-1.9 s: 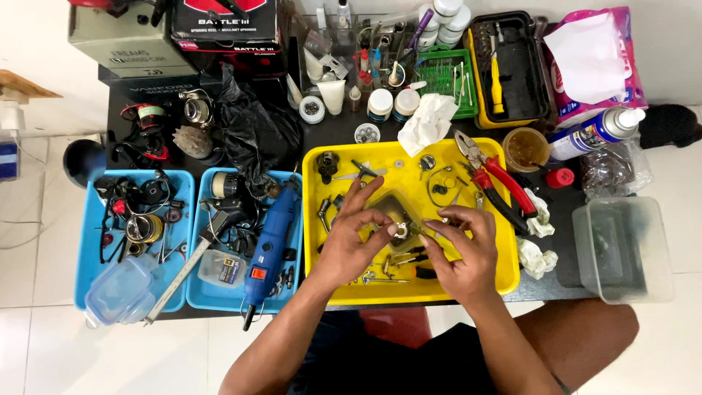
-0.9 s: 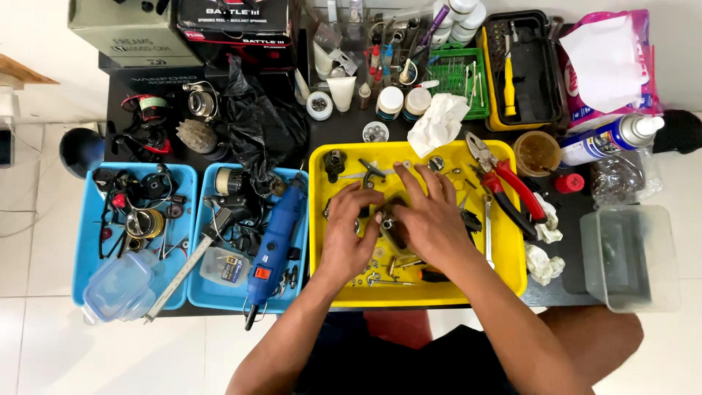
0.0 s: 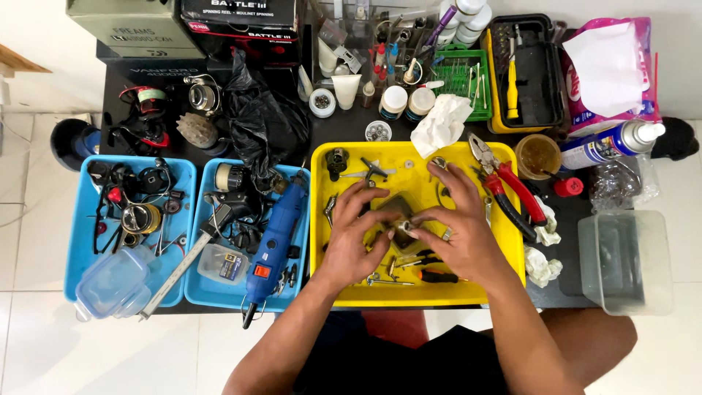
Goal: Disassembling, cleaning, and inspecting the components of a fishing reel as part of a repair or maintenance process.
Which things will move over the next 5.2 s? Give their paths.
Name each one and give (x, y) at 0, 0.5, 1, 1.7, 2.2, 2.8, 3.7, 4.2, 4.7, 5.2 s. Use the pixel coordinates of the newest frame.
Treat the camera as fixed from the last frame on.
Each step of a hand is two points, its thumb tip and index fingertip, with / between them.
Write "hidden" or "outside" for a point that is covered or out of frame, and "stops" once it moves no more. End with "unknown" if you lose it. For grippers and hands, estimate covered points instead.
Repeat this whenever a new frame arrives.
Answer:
small silver ring bearing: (404, 225) (406, 229) (407, 229) (397, 230) (382, 227) (388, 223) (393, 227) stops
left hand: (392, 229)/(396, 216) (406, 236)/(404, 224) (407, 237)/(404, 227) (400, 240)/(397, 225) (385, 238)/(386, 220) (388, 230)/(389, 213) (396, 235)/(393, 219) (394, 234)/(395, 219) stops
right hand: (414, 229)/(417, 222) (414, 232)/(413, 232) (417, 232)/(416, 233) (412, 237)/(416, 224) (427, 225)/(430, 219) (430, 222)/(432, 213) (453, 247)/(453, 238) (442, 245)/(448, 222) (403, 257)/(433, 232) (398, 266)/(416, 247)

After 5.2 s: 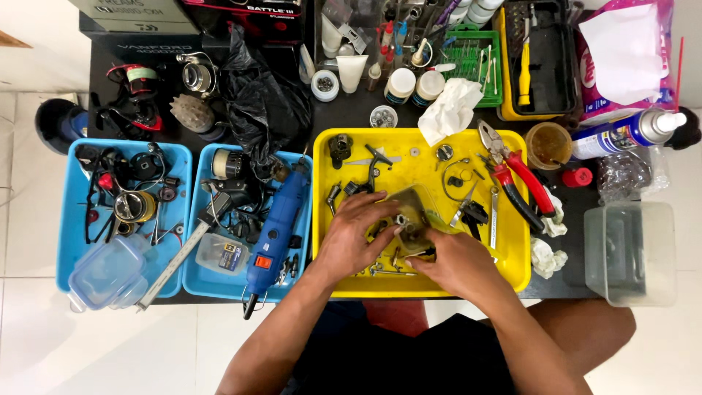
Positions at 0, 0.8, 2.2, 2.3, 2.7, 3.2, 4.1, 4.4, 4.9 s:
small silver ring bearing: (401, 221) (401, 228) hidden hidden (413, 233) (414, 232) hidden hidden hidden
shiny steel ball bearing: hidden hidden (405, 258) (407, 256) (428, 247) (442, 248) (433, 229) (432, 231) (439, 240)
left hand: (398, 228)/(400, 210) (399, 226)/(400, 217) (409, 246)/(411, 220) (409, 246)/(413, 220) (410, 222)/(407, 213) (401, 213)/(398, 206) (424, 235)/(424, 220) (426, 237)/(427, 227) (433, 242)/(434, 232)
right hand: (405, 259)/(423, 239) (405, 258)/(415, 237) (407, 259)/(407, 253) (407, 260)/(409, 253) (427, 254)/(426, 247) (441, 253)/(441, 246) (440, 236)/(444, 234) (440, 237)/(440, 235) (443, 243)/(450, 226)

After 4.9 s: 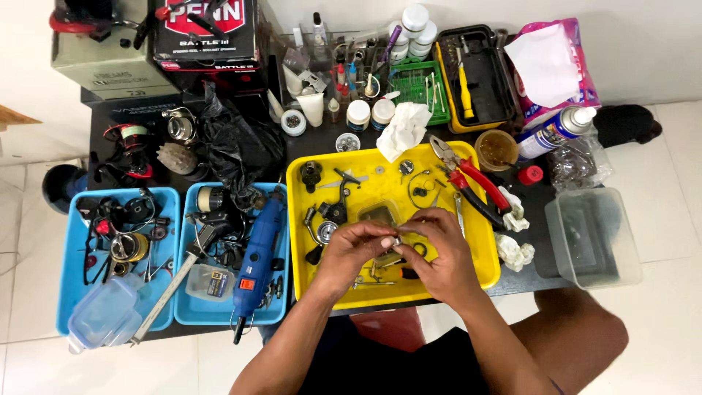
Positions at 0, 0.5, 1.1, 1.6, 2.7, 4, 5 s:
left hand: (392, 242)/(392, 234) (400, 244)/(389, 214) (384, 235)/(384, 237) (389, 241)/(392, 242) (393, 245)/(395, 241) (392, 241)/(399, 242) (390, 228)/(395, 230)
right hand: (399, 242)/(402, 225) (400, 243)/(403, 236) (392, 237)/(393, 229) (392, 240)/(388, 232) (392, 243)/(393, 237) (399, 243)/(401, 233) (399, 234)/(402, 228)

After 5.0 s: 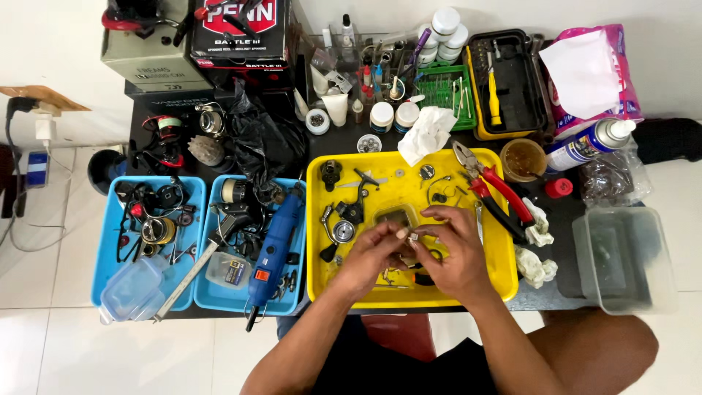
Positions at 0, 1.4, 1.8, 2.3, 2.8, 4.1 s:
shiny steel ball bearing: (412, 236) (419, 243) (418, 248) (423, 246) (419, 245) (424, 255)
left hand: (405, 232)/(410, 235) (415, 240)/(411, 242) (414, 248)/(422, 251) (424, 246)/(416, 235) (413, 246)/(427, 242) (416, 256)/(426, 247)
right hand: (414, 240)/(417, 233) (419, 241)/(419, 237) (414, 251)/(418, 243) (420, 237)/(427, 240) (415, 245)/(420, 240) (417, 257)/(417, 247)

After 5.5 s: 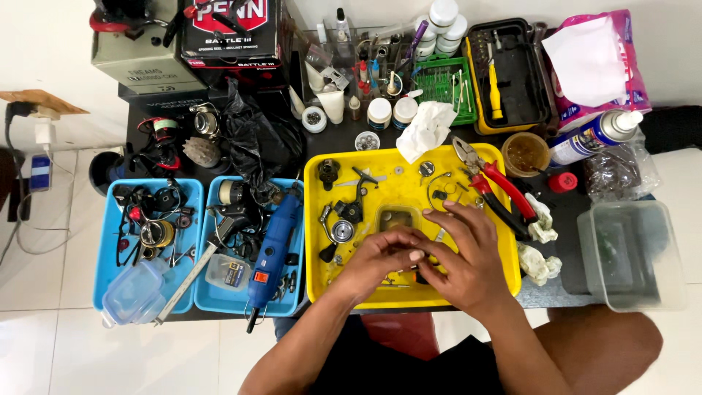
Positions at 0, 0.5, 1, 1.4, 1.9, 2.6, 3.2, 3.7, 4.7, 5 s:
left hand: (420, 255)/(421, 246) (412, 252)/(427, 247) (422, 259)/(414, 247) (415, 257)/(419, 258) (419, 255)/(418, 243) (414, 245)/(415, 246) (417, 259)/(415, 257) (418, 249)/(416, 258) (409, 236)/(427, 240) (423, 251)/(418, 246)

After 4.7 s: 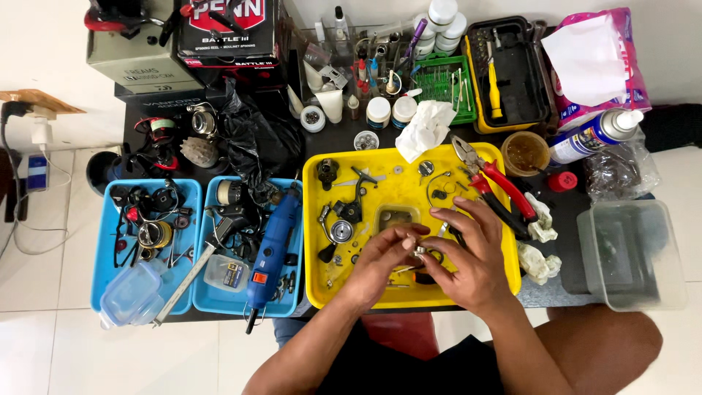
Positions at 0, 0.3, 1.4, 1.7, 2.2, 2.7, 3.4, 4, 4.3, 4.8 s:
left hand: (409, 236)/(426, 240) (423, 252)/(417, 247) (422, 253)/(421, 254) (413, 246)/(438, 244) (411, 241)/(418, 240) (414, 246)/(415, 232) (422, 254)/(423, 230) (420, 253)/(417, 225) (427, 255)/(419, 223) (421, 255)/(414, 221)

